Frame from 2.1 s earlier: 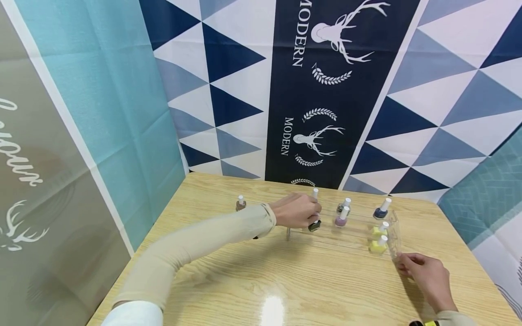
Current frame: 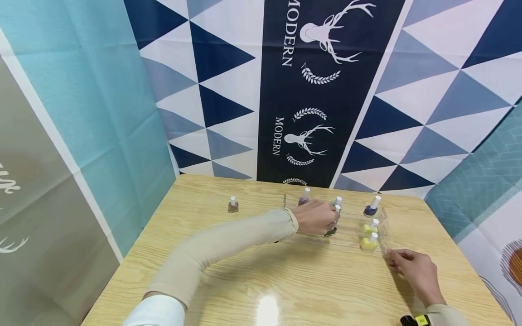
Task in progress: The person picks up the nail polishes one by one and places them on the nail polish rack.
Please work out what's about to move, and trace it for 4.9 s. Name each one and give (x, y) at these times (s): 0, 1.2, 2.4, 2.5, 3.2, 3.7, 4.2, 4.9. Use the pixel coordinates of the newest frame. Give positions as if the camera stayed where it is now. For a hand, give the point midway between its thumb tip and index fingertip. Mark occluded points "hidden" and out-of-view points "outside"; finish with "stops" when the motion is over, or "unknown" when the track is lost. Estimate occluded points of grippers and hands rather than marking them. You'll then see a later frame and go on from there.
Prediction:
left hand: (342, 224) (344, 231) (342, 226) (340, 224) (305, 199) (260, 191) (242, 196) (240, 200)

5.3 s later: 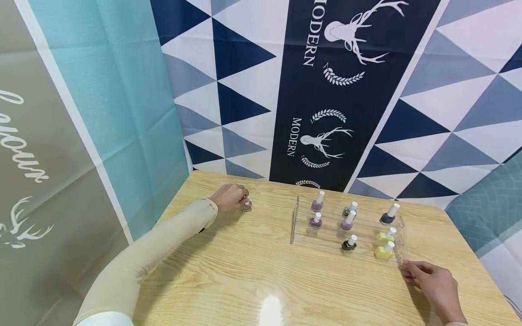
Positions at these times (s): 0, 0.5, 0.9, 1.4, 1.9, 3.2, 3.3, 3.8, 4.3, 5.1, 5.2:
brownish-pink nail polish bottle with white cap: (246, 205) (245, 205) (245, 205) (245, 205) (246, 205) (255, 211) (255, 211) (259, 212) (267, 216) (279, 222) (280, 222)
left hand: (254, 201) (252, 201) (251, 200) (252, 200) (254, 201) (262, 206) (263, 205) (267, 206) (274, 210) (287, 214) (288, 215)

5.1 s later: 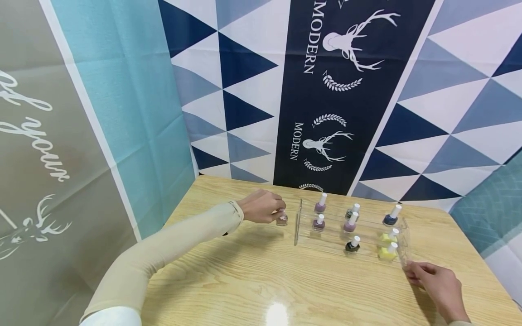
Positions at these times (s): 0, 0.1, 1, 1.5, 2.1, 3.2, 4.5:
brownish-pink nail polish bottle with white cap: (281, 219) (282, 219) (294, 222) (304, 226) (312, 230) (317, 232) (317, 236)
left hand: (290, 214) (291, 215) (303, 218) (314, 223) (323, 226) (329, 229) (328, 233)

